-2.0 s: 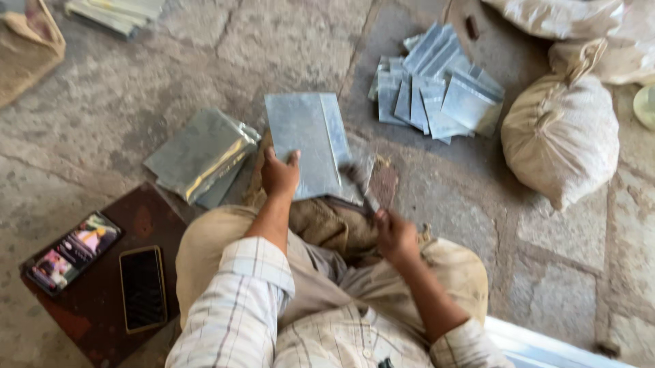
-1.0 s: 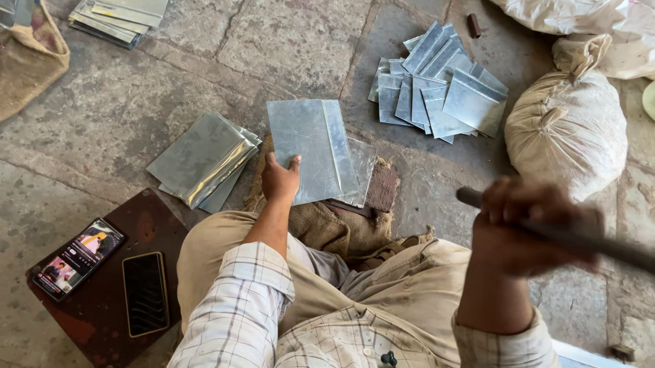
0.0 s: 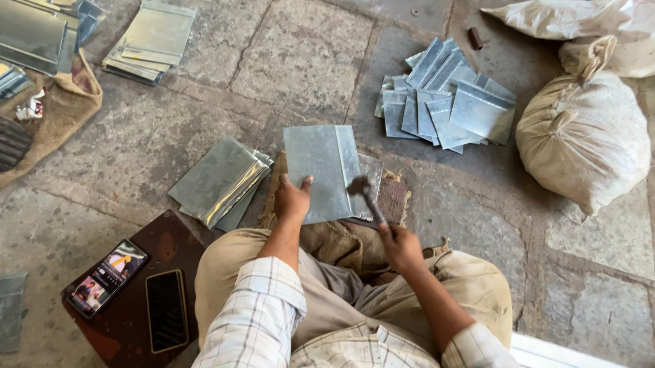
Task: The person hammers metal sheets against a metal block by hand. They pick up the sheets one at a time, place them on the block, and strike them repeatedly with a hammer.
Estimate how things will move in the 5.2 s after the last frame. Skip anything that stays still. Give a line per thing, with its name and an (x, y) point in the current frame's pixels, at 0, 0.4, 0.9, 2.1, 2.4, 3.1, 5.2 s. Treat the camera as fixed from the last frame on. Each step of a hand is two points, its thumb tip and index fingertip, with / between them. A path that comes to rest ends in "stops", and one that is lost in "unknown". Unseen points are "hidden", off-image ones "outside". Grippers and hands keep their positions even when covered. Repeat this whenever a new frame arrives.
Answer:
metal sheet with folded edge: (324, 173) (327, 175) (331, 176) (334, 184) (337, 187) (340, 193) (337, 197)
hammer: (372, 208) (599, 281) (489, 167) (403, 187) (628, 231) (643, 243) (639, 194)
left hand: (312, 177)/(290, 178) (314, 179)/(290, 179) (315, 181)/(291, 181) (321, 184)/(292, 170) (323, 187)/(293, 171) stops
right hand: (381, 226)/(380, 234) (520, 244)/(493, 224) (493, 202)/(462, 198) (411, 207)/(408, 214) (593, 238)/(544, 209) (625, 246)/(586, 223) (562, 206)/(543, 194)

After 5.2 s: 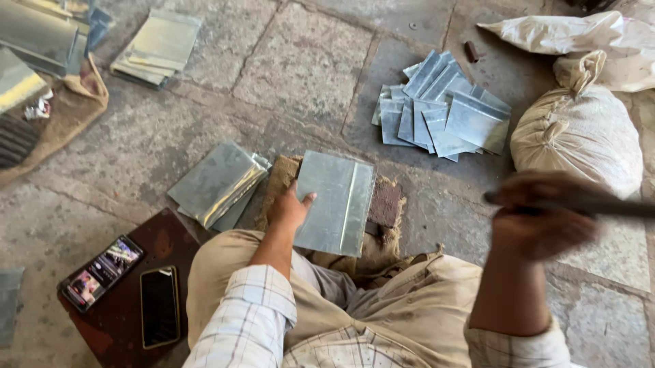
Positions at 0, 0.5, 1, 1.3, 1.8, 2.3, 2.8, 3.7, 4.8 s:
metal sheet with folded edge: (332, 202) (332, 203) (330, 205) (327, 204) (326, 203) (327, 203) (327, 204) (334, 182) (337, 216)
hammer: (614, 208) (411, 170) (387, 197) (495, 145) (370, 184) (433, 191) (430, 155) (389, 224) (387, 187)
left hand: (315, 195)/(293, 180) (315, 192)/(293, 177) (313, 195)/(291, 181) (312, 196)/(290, 181) (310, 196)/(288, 181) (313, 196)/(289, 182) (312, 197)/(289, 181) (304, 171)/(308, 174) (310, 207)/(302, 218)
right hand: (543, 217)/(526, 205) (416, 202)/(415, 210) (395, 211)/(391, 216) (465, 182)/(458, 185) (380, 207)/(384, 214) (411, 196)/(411, 193) (405, 181)/(411, 179) (381, 232)/(381, 238) (393, 209)/(399, 206)

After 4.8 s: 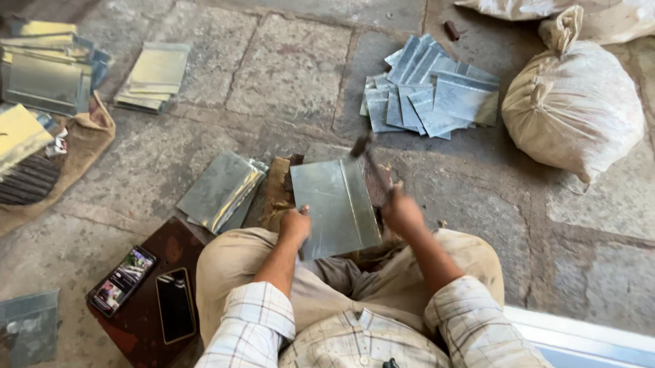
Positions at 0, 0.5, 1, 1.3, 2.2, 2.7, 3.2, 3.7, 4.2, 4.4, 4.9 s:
metal sheet with folded edge: (335, 208) (335, 209) (335, 208) (335, 208) (334, 208) (326, 183) (326, 146) (326, 193) (330, 201) stops
hammer: (377, 172) (581, 232) (543, 84) (418, 176) (392, 180) (396, 202) (395, 200) (395, 197) (535, 176) (569, 226) (417, 116)
left hand: (308, 202)/(303, 214) (307, 203)/(302, 213) (307, 203)/(303, 214) (308, 203)/(302, 214) (307, 200)/(304, 208) (290, 180)/(297, 189) (294, 166)/(293, 163) (298, 198)/(278, 196) (315, 218)/(288, 189) stops
right hand: (386, 192)/(391, 189) (448, 180)/(455, 165) (477, 139)/(479, 137) (402, 186)/(404, 174) (391, 207)/(393, 203) (392, 217)/(395, 221) (391, 219)/(394, 221) (393, 218)/(393, 219) (505, 195)/(479, 194) (517, 201)/(511, 180) (411, 162)/(413, 164)

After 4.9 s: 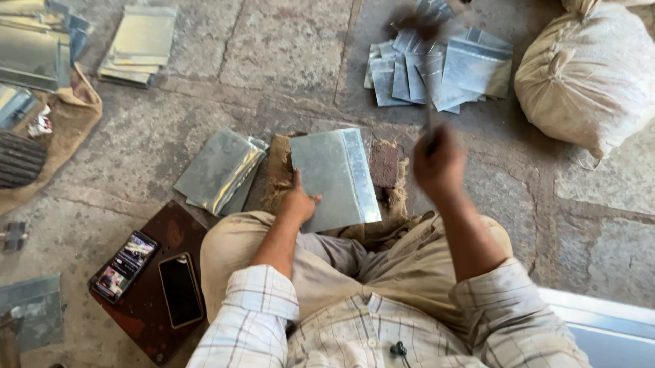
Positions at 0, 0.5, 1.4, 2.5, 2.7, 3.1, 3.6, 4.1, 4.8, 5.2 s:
metal sheet with folded edge: (335, 180) (334, 178) (333, 175) (334, 168) (335, 166) (334, 163) (334, 161) (333, 158) (327, 152) (327, 153)
hammer: (432, 87) (372, 143) (455, 70) (376, 164) (407, 113) (431, 155) (600, 96) (420, 105) (410, 111) (405, 166)
left hand: (319, 196)/(291, 165) (317, 194)/(291, 164) (318, 188)/(294, 159) (316, 180)/(293, 158) (313, 176)/(282, 161) (309, 169)/(282, 160) (307, 166)/(284, 161) (305, 162)/(284, 160) (300, 158)/(282, 160) (307, 161)/(287, 165)
right hand: (424, 138)/(426, 140) (386, 174)/(390, 164) (433, 126)/(438, 129) (393, 194)/(393, 183) (414, 159)/(414, 157) (417, 173)/(419, 169) (496, 125)/(486, 134) (425, 154)/(427, 156) (420, 156)/(422, 159) (403, 182)/(404, 178)

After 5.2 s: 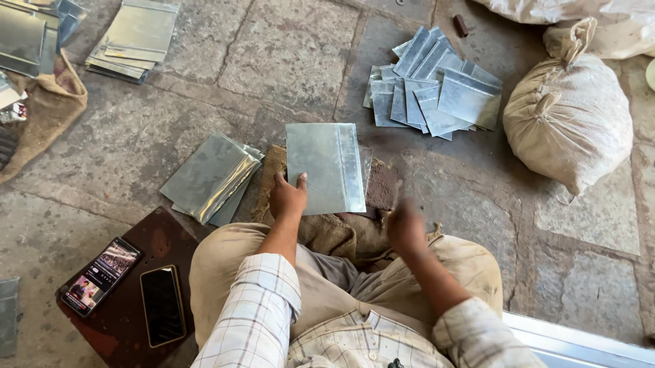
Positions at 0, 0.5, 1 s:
hammer: (403, 189) (580, 154) (415, 126)
right hand: (400, 205)/(401, 201) (466, 170)/(473, 180) (420, 184)/(424, 186)

